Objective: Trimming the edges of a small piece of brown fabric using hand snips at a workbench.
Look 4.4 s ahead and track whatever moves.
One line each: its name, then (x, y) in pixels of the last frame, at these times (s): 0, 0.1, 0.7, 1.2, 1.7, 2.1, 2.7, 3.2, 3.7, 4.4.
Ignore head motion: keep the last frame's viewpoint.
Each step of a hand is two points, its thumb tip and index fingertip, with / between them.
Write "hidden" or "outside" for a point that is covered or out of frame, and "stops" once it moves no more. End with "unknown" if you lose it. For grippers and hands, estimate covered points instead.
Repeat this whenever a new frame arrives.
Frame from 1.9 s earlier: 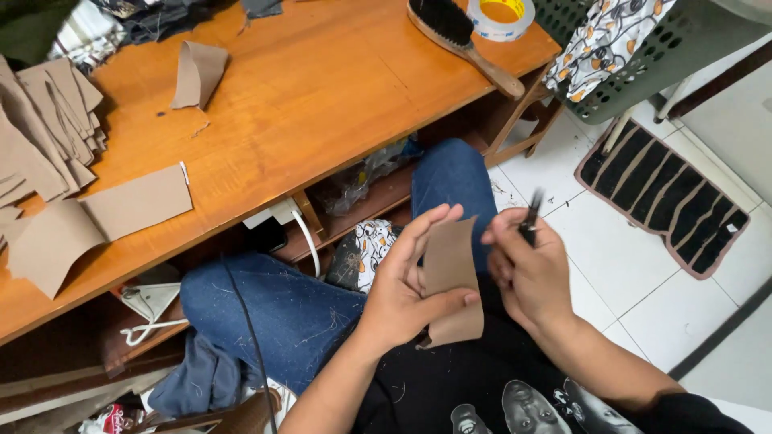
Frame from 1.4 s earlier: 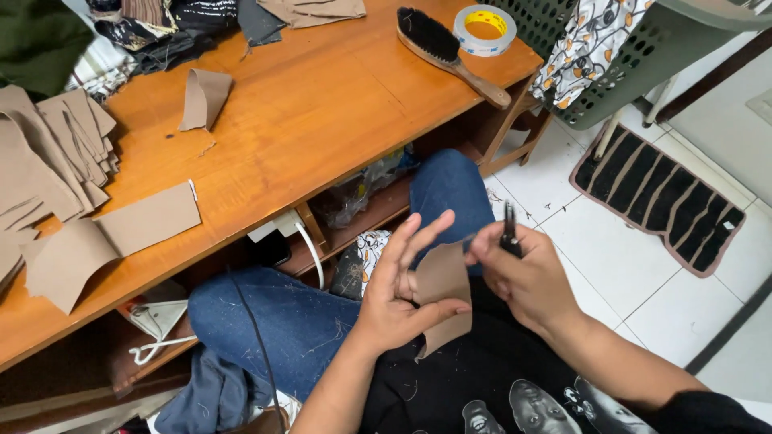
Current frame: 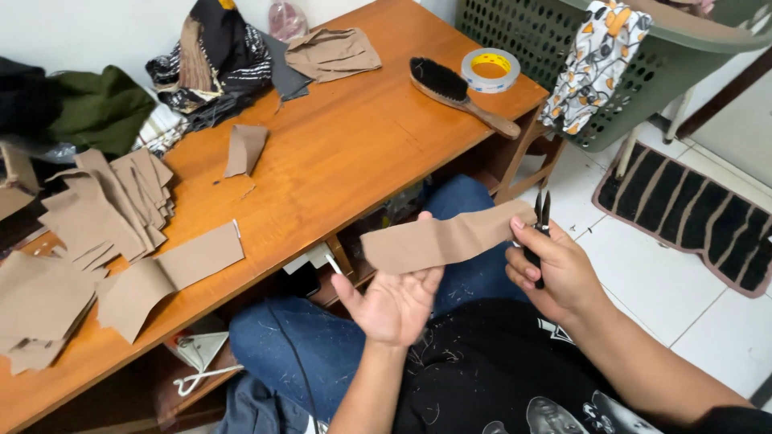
brown fabric strip: (446, 240) (451, 234) (443, 269) (408, 290) (411, 281) (404, 289) (410, 287) (408, 290) (416, 285) (420, 281)
black thread snips: (540, 229) (520, 239) (491, 270) (507, 269) (497, 307) (492, 306) (487, 306) (488, 302) stops
left hand: (331, 278)/(406, 224) (383, 312)/(419, 231) (435, 276)/(450, 229) (454, 277)/(445, 245) (449, 277)/(422, 244) (449, 277)/(412, 244) (452, 280)/(413, 244) (455, 279)/(418, 246) (457, 278)/(422, 245) (439, 272)/(428, 247)
right hand: (515, 223)/(515, 226) (496, 232)/(498, 239) (465, 275)/(461, 282) (481, 271)/(476, 284) (497, 279)/(490, 316) (492, 278)/(487, 315) (487, 275)/(486, 318) (488, 272)/(487, 317) stops

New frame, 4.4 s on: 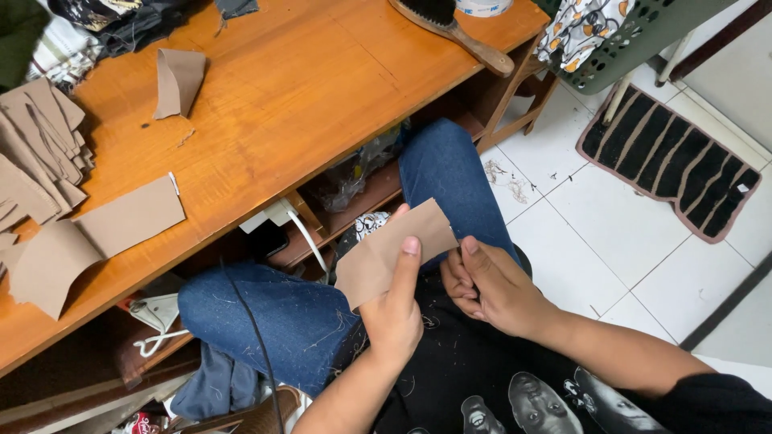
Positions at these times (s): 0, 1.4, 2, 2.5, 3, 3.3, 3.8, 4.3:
left hand: (411, 244)/(399, 212) (436, 251)/(405, 215) (441, 254)/(407, 217) (443, 256)/(407, 216) (423, 247)/(391, 209) (428, 243)/(387, 204) (431, 242)/(388, 200) (440, 242)/(395, 202)
right hand: (469, 239)/(468, 287) (476, 229)/(464, 279) (472, 228)/(470, 277) (475, 224)/(471, 275) (475, 224)/(473, 275) (474, 224)/(473, 275) (476, 221)/(466, 273) (479, 221)/(465, 267)

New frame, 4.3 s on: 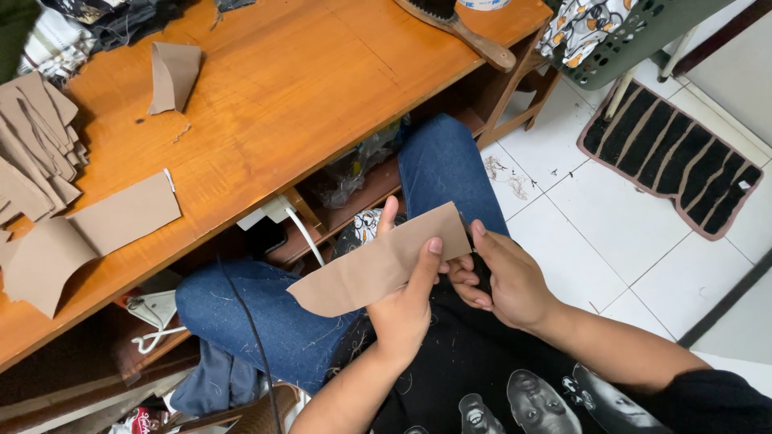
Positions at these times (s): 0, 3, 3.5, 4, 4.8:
brown fabric strip: (381, 262) hidden hidden (402, 253) (402, 246)
black thread snips: (479, 264) (481, 250) (481, 250) (482, 250) (493, 234)
right hand: (479, 220)/(464, 267) (481, 216)/(437, 251) (481, 216)/(433, 248) (496, 212)/(455, 253) (462, 236)/(460, 237)

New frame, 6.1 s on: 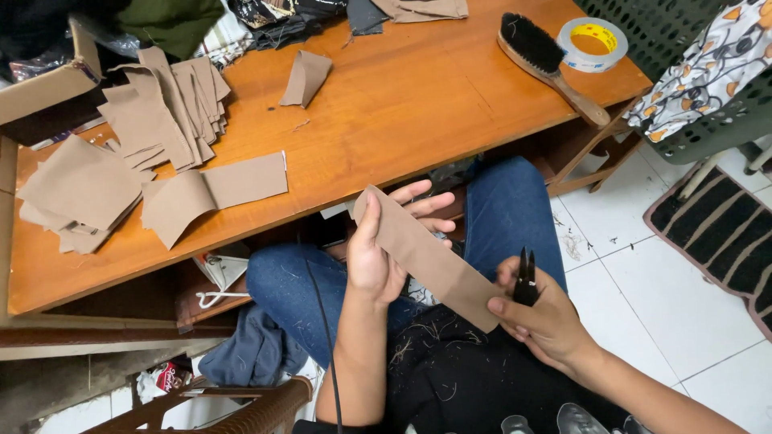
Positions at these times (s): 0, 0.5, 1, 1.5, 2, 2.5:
brown fabric strip: (427, 259) (469, 238) (492, 250) (482, 238) (479, 241) (485, 240)
black thread snips: (525, 283) (536, 274) (560, 278) (560, 282) (540, 312) (541, 319)
left hand: (372, 192)/(430, 185) (385, 202)/(440, 207) (513, 249)/(523, 220) (509, 257)/(508, 221) (516, 277)/(510, 230) (531, 274)/(521, 235)
right hand: (486, 301)/(501, 285) (501, 283)/(510, 277) (514, 279)/(519, 270) (516, 283)/(517, 278) (539, 283)/(517, 316) (538, 281)/(532, 323)

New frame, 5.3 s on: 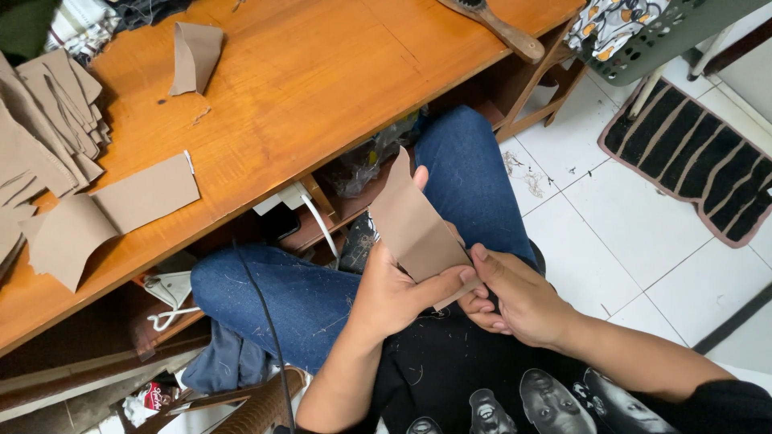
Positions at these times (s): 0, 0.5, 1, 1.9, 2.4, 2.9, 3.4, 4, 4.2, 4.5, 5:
brown fabric strip: (417, 231) (414, 227) (391, 231) (410, 246) (414, 245) (417, 247) (420, 247) (426, 251) stops
black thread snips: (489, 289) (482, 258) (478, 266) (485, 284) (484, 284) (483, 283) (485, 284) (488, 287) (489, 287) (489, 287) (482, 268)
left hand: (470, 267)/(460, 230) (475, 271)/(467, 220) (413, 228)/(399, 169) (447, 256)/(382, 167) (454, 266)/(437, 207) (452, 261)/(389, 167) (454, 264)/(393, 167) (459, 268)/(431, 185) (458, 270)/(448, 207) (459, 266)/(404, 169) (466, 273)/(423, 181)
right hand: (479, 245)/(480, 295) (471, 261)/(463, 289) (461, 273)/(461, 295) (476, 252)/(457, 295) (472, 248)/(471, 309) (472, 247)/(447, 297) (472, 248)/(479, 304) (472, 247)/(475, 302) (474, 246)/(472, 304) (473, 245)/(474, 298) (481, 244)/(441, 264)

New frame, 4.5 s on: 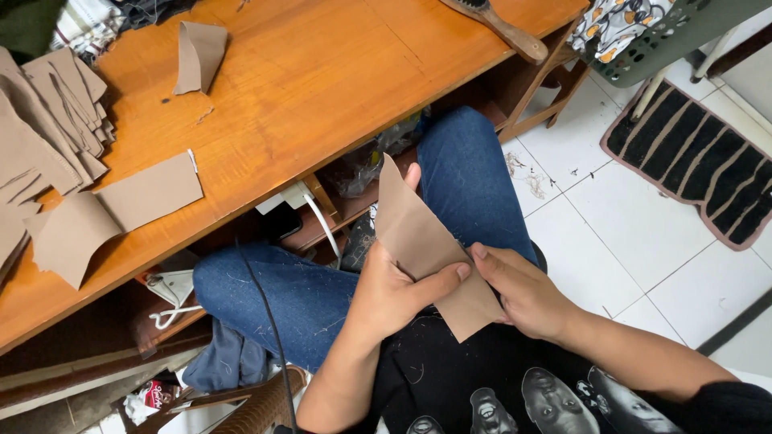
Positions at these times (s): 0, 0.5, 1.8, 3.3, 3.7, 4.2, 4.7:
black thread snips: (492, 287) (486, 267) (491, 285) (490, 287) (489, 285) (484, 281) (485, 274)
left hand: (463, 265)/(409, 168) (471, 272)/(428, 180) (451, 259)/(446, 212) (455, 260)/(410, 178) (455, 262)/(422, 193) (455, 262)/(437, 210) (461, 265)/(458, 228)
right hand: (477, 244)/(477, 297) (485, 244)/(445, 263) (482, 251)/(462, 294) (474, 247)/(456, 287) (472, 248)/(455, 293) (480, 251)/(445, 286) (487, 248)/(466, 280)

